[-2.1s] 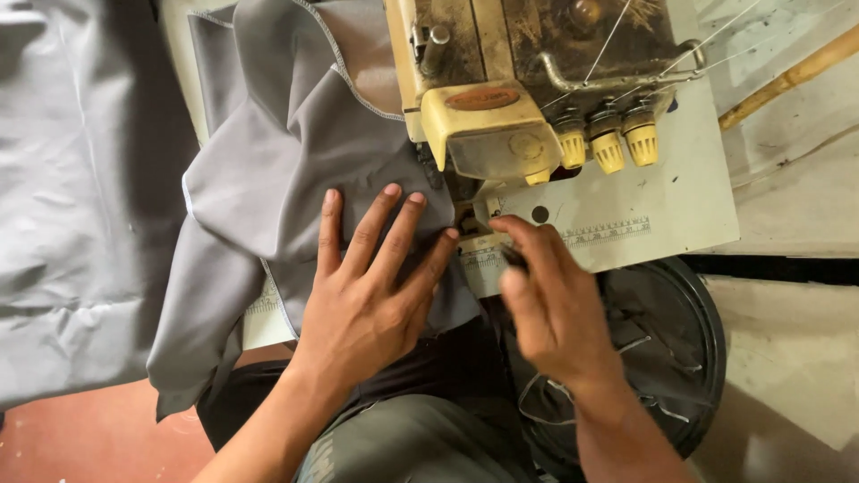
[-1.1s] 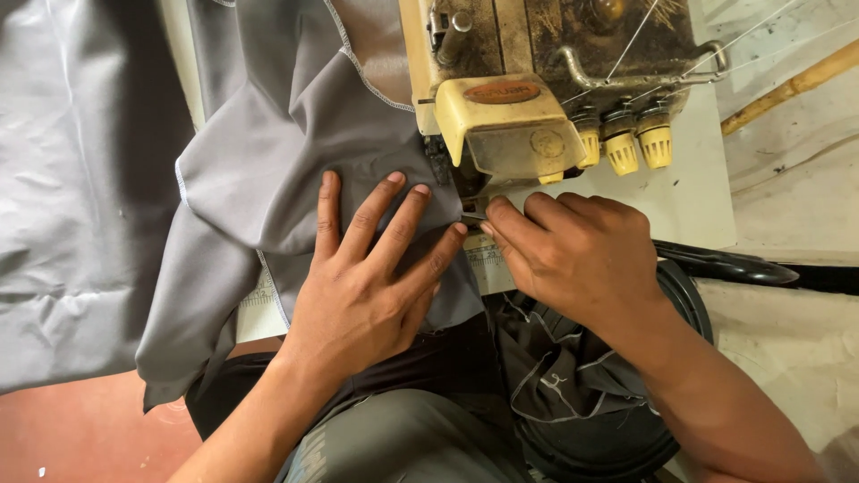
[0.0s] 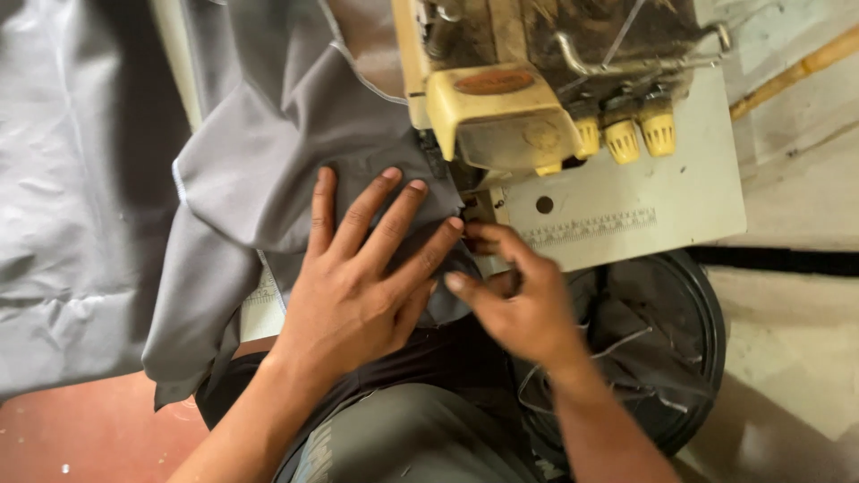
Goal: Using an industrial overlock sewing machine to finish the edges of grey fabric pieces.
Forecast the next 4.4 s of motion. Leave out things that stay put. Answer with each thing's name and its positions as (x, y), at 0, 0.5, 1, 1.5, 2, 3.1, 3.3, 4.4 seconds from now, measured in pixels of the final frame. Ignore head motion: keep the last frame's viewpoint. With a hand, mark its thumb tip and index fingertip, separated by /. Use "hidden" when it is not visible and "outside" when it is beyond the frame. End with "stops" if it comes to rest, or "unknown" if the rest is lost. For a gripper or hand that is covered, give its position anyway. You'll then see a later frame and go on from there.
grey fabric piece: (275, 174) (292, 171) (293, 166) (273, 149) (242, 116) (150, 232) (146, 286) (344, 366)
large black scissors: (517, 288) (481, 350) (478, 346) (461, 333) hidden (527, 233) (507, 287) hidden
left hand: (436, 271)/(457, 221) (443, 283)/(470, 222) (437, 283)/(458, 213) (429, 266)/(450, 193) (398, 230)/(423, 165) (309, 293)/(326, 261) (312, 353)/(317, 334) outside
right hand: (450, 282)/(460, 235) (461, 295)/(468, 253) (460, 291)/(455, 250) (449, 287)/(445, 236) (359, 316)/(402, 192) (372, 206)/(387, 184) (437, 275)/(444, 254) outside/(424, 407)

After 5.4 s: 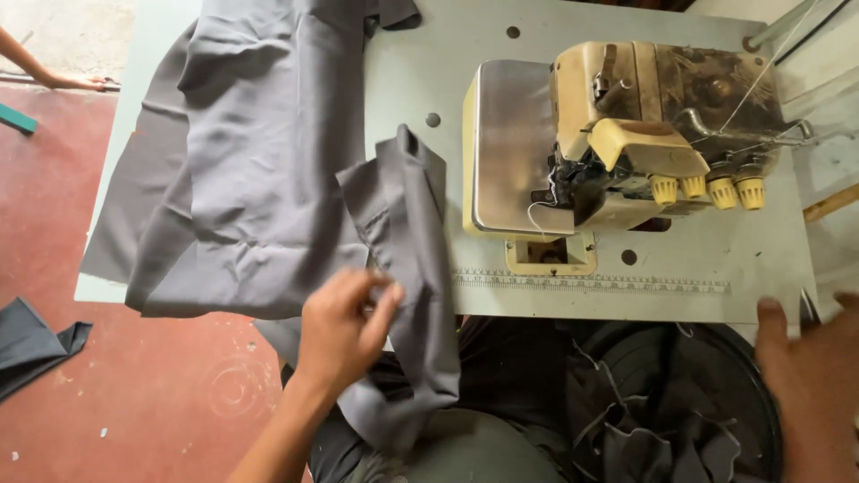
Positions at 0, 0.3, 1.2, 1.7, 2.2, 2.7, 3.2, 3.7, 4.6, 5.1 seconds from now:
grey fabric piece: (407, 275) (422, 253) (497, 278) (528, 270) (521, 247) (514, 253) (530, 241) (535, 238) (511, 210) (503, 224)
large black scissors: hidden (762, 303) (739, 263) stops
left hand: (400, 294)/(392, 290) (393, 214)/(375, 208) (476, 284)/(495, 260) (453, 305)/(454, 298) (510, 202)/(525, 185) (573, 248)/(568, 201) (575, 245)/(562, 188) (574, 235)/(564, 179) (473, 229)/(450, 202) (397, 239)/(384, 229)

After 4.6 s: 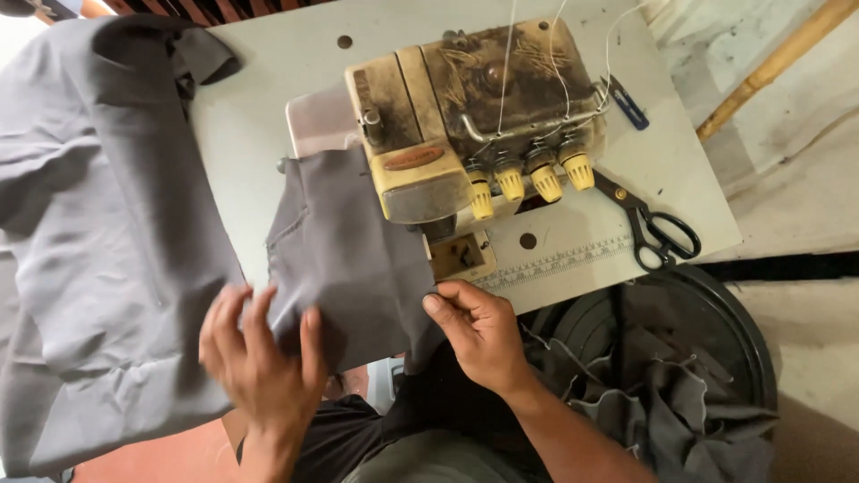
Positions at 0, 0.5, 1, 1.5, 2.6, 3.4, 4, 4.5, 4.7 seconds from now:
grey fabric piece: (349, 268) (347, 286) (321, 288) (335, 238) (301, 238) (250, 312) (230, 327) (279, 294) (300, 285)
large black scissors: (639, 215) (639, 215) (639, 215) (639, 215) (639, 215) (587, 310) (529, 291) (470, 318) (475, 324)
left hand: (308, 308)/(273, 287) (227, 348)/(214, 340) (235, 219)/(202, 158) (431, 311)/(433, 274) (373, 257)/(405, 249) (337, 314)/(347, 282) (334, 328)/(354, 300) (382, 327)/(395, 289) (398, 314)/(405, 269)
right hand: (429, 303)/(432, 312) (436, 297)/(434, 305) (435, 283)/(429, 296) (428, 263)/(426, 291) (576, 228)/(579, 222) (517, 313)/(527, 292) (391, 277)/(405, 271) (409, 327)/(415, 300) (424, 323)/(419, 325)

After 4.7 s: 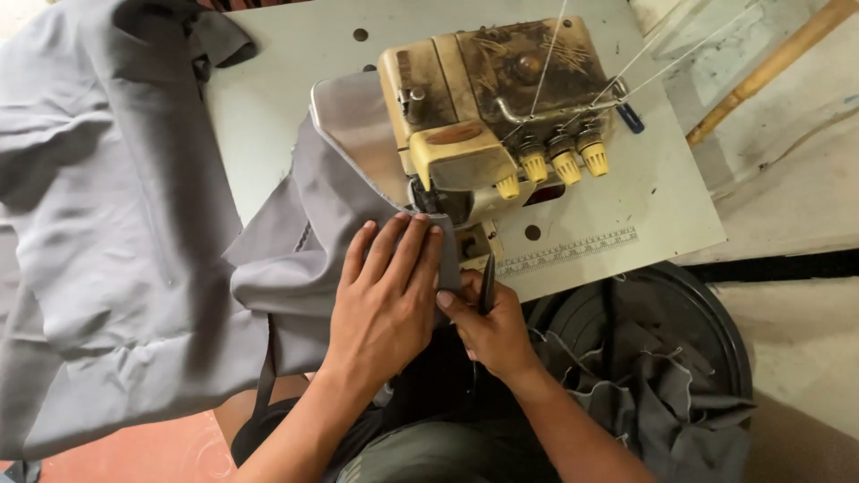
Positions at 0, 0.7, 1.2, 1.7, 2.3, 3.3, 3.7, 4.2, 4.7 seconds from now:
grey fabric piece: (329, 248) (338, 237) (374, 262) (372, 239) (359, 215) (350, 229) (346, 205) (354, 232) (341, 200)
large black scissors: (485, 302) (498, 288) (498, 285) (499, 320) (499, 318) (494, 323) (489, 327) (486, 320) (499, 329)
left hand: (431, 273)/(437, 232) (444, 263)/(438, 216) (411, 197)/(403, 159) (409, 217)/(398, 185) (416, 218)/(411, 196) (398, 199)/(391, 172) (407, 215)/(401, 200) (380, 161)/(380, 139) (405, 225)/(404, 199)
right hand: (441, 295)/(436, 297) (447, 287)/(440, 290) (447, 286)/(448, 283) (449, 322)/(481, 339) (448, 326)/(449, 328) (446, 322)/(448, 330) (445, 327)/(448, 331) (440, 319)/(441, 305) (451, 328)/(449, 309)

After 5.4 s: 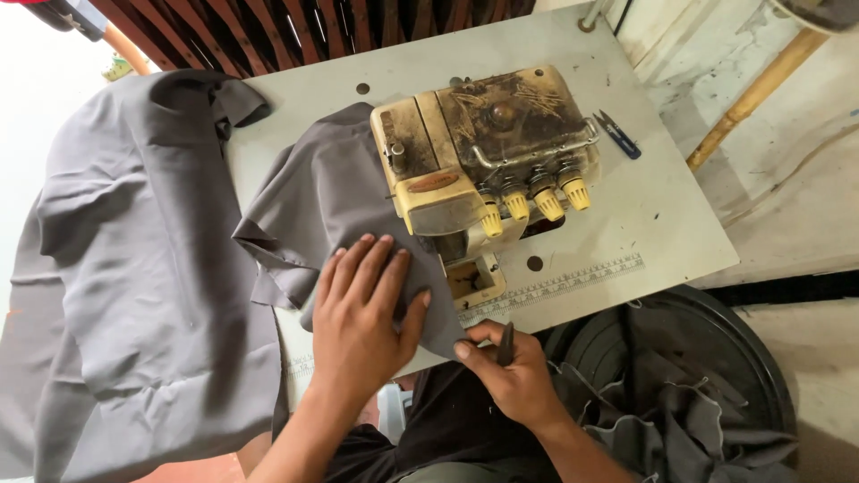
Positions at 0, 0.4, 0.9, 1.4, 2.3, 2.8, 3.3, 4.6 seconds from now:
grey fabric piece: (336, 221) (334, 212) (323, 193) (300, 176) (270, 221) (329, 417) (354, 418) (430, 296)
large black scissors: (505, 353) (493, 326) (482, 315) (490, 332) (539, 313) (646, 256) (652, 250) (652, 250)
left hand: (426, 290)/(405, 254) (436, 291)/(421, 272) (431, 280)/(413, 242) (400, 235)/(385, 189) (314, 288)/(302, 280) (443, 410)/(429, 407) (363, 420)/(304, 453) (448, 315)/(421, 263)
right hand: (460, 346)/(461, 355) (453, 314)/(449, 328) (443, 284)/(443, 292) (478, 279)/(456, 298) (485, 288)/(495, 294) (628, 240)/(618, 214) (526, 298)/(503, 268) (449, 316)/(447, 335)

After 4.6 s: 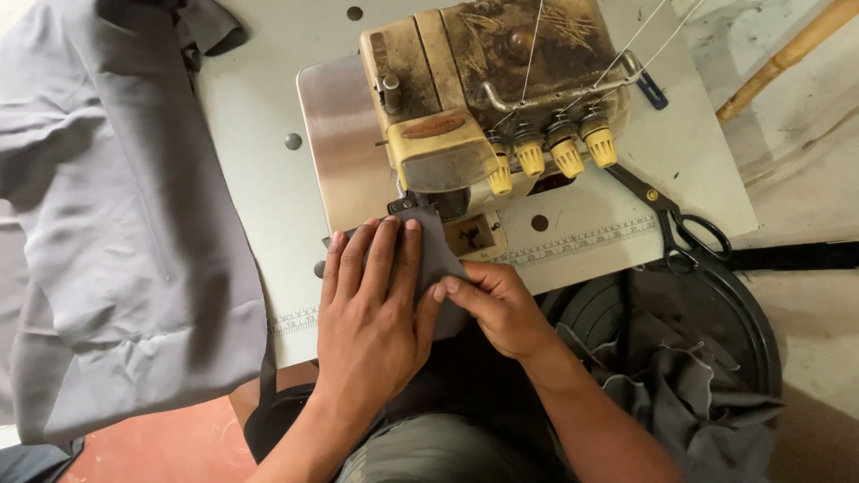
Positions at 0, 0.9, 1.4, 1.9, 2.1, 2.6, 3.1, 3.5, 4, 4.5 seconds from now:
grey fabric piece: (423, 262) (409, 252) (379, 251) (380, 223) (372, 229) (361, 232) (377, 244) (381, 246) (381, 267) (368, 270)
left hand: (442, 285)/(413, 225) (426, 257)/(403, 199) (385, 166)/(374, 129) (382, 217)/(385, 188) (374, 176)/(371, 152) (356, 393)/(332, 403) (348, 391)/(336, 372) (366, 369)/(350, 354) (342, 411)/(335, 413) (413, 468)/(395, 474)
right hand: (443, 283)/(440, 303) (435, 275)/(444, 295) (433, 278)/(452, 304) (429, 308)/(467, 327) (429, 295)/(470, 314) (431, 289)/(455, 315) (443, 284)/(455, 303) (452, 283)/(448, 291) (438, 278)/(450, 297) (418, 352)/(427, 348)

